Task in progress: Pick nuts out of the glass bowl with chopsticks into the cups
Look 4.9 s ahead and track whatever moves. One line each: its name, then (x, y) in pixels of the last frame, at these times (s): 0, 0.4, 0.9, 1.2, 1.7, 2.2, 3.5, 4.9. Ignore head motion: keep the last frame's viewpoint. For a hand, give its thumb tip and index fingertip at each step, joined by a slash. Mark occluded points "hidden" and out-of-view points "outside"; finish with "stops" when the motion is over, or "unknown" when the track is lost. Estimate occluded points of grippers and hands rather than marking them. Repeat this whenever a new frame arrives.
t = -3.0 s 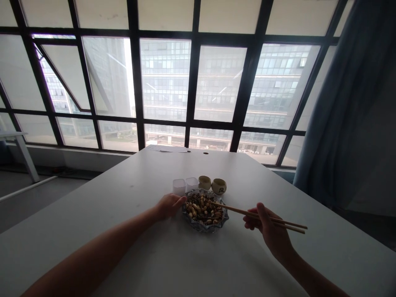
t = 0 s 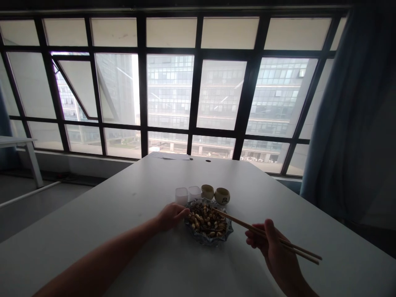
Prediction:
pair of wooden chopsticks: (263, 233) (258, 244) (259, 243) (260, 242) (260, 242) (259, 228) (233, 200) (254, 223)
left hand: (191, 209)/(178, 218) (190, 209)/(177, 220) (182, 201)/(179, 191) (180, 200)/(179, 199) (179, 199)/(178, 188) (193, 193)/(190, 182) (198, 197)/(197, 182) (219, 269)/(219, 257)
right hand: (265, 219)/(253, 227) (257, 230)/(247, 237) (256, 229)/(246, 235) (256, 228)/(246, 235) (257, 227)/(247, 235) (256, 215)/(247, 224) (226, 192)/(222, 201) (245, 211)/(241, 222)

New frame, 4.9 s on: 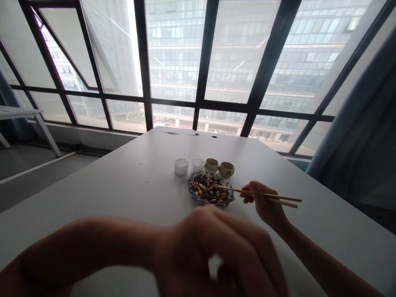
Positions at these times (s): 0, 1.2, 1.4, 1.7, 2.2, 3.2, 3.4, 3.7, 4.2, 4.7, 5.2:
pair of wooden chopsticks: (257, 195) (250, 199) (253, 196) (255, 196) (256, 197) (256, 202) (254, 203) (256, 200) stops
left hand: (221, 231)/(221, 221) (195, 177)/(181, 183) (195, 178)/(181, 184) (194, 178)/(182, 184) (192, 178)/(181, 184) (190, 179)/(184, 189) stops
right hand: (250, 183)/(244, 193) (242, 190)/(244, 201) (246, 187)/(245, 199) (247, 187)/(246, 198) (251, 184)/(248, 197) (244, 193)/(244, 204) (243, 194)/(243, 204) (246, 190)/(244, 202) (246, 190)/(243, 200) (248, 190)/(246, 201) (246, 190)/(246, 202)

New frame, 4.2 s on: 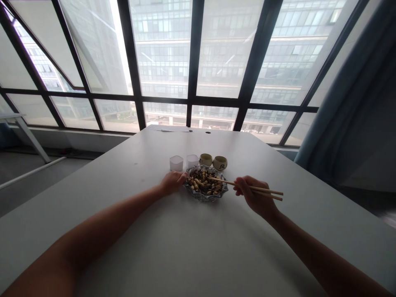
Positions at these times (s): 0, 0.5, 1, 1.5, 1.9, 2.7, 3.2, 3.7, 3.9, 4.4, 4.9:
pair of wooden chopsticks: (246, 187) (249, 187) (247, 188) (245, 195) (249, 189) (255, 179) (256, 178) (242, 203) (241, 203) (250, 197) (253, 189)
right hand: (237, 179)/(235, 189) (238, 179)/(238, 190) (237, 179)/(238, 190) (235, 186)/(237, 198) (241, 178)/(240, 190) (256, 165)/(250, 177) (257, 164)/(250, 176) (230, 198)/(231, 202) (229, 199)/(228, 203) (240, 190)/(238, 195) (247, 180)/(244, 187)

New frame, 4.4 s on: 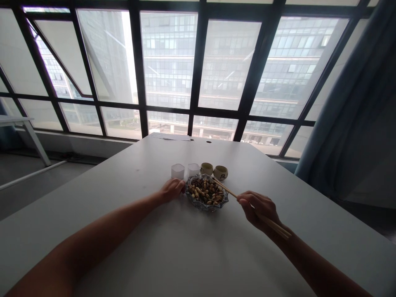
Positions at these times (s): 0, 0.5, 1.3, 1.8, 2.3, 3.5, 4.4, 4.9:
pair of wooden chopsticks: (251, 207) (254, 199) (255, 199) (254, 201) (209, 173) (234, 197) (228, 195) (238, 198)
left hand: (186, 181)/(182, 194) (190, 183)/(184, 191) (183, 173)/(176, 159) (180, 174)/(179, 162) (186, 176)/(180, 163) (186, 177)/(179, 162) (183, 176)/(177, 164) (179, 175)/(179, 163)
right hand: (241, 200)/(239, 205) (247, 190)/(245, 197) (247, 191)/(244, 199) (247, 192)/(243, 199) (198, 165)/(201, 174) (226, 191)/(226, 199) (221, 190)/(221, 197) (231, 192)/(230, 200)

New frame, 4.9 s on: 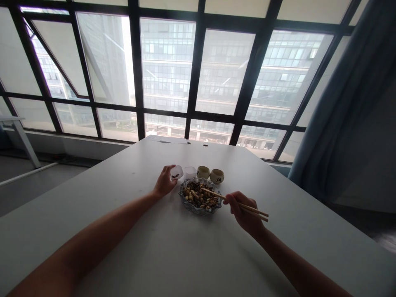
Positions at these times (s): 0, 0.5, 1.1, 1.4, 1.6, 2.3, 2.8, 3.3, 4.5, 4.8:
pair of wooden chopsticks: (234, 202) (237, 204) (244, 195) (245, 195) (241, 201) (236, 210) (235, 209) (239, 204) (245, 190) (248, 191)
left hand: (175, 179)/(175, 166) (176, 178)/(176, 167) (176, 177)/(174, 170) (175, 176)/(173, 173) (176, 178)/(177, 172) (177, 182)/(181, 173) (178, 182)/(182, 174) (177, 182)/(181, 173) (186, 173)/(186, 164) (197, 174)/(193, 160)
right hand: (227, 195)/(226, 203) (229, 196)/(228, 205) (244, 184)/(238, 192) (244, 184)/(238, 192) (234, 192)/(232, 199) (226, 204)/(226, 210) (226, 204)/(227, 209) (231, 197)/(230, 204) (245, 180)/(241, 189) (249, 181)/(243, 190)

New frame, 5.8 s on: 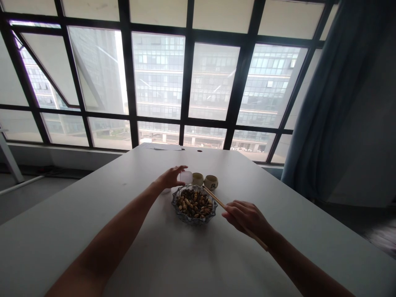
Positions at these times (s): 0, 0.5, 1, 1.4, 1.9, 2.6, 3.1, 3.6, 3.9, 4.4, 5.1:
pair of wooden chopsticks: (234, 216) (209, 198) (222, 191) (231, 203) (224, 206) (231, 207) (228, 209) (226, 211) (231, 208) (231, 210) (231, 213)
left hand: (185, 185)/(188, 168) (185, 185)/(190, 171) (185, 181)/(183, 171) (185, 180)/(180, 174) (174, 183)/(172, 176) (172, 190)/(169, 178) (171, 190)/(167, 177) (172, 190)/(166, 176) (173, 191)/(167, 177) stops
right hand: (223, 214)/(225, 217) (201, 196)/(204, 199) (216, 185)/(215, 194) (224, 195)/(224, 206) (217, 197)/(218, 208) (224, 196)/(222, 208) (223, 197)/(221, 210) (221, 200)/(219, 212) (224, 198)/(222, 209) (225, 199)/(223, 211) (223, 202)/(222, 215)

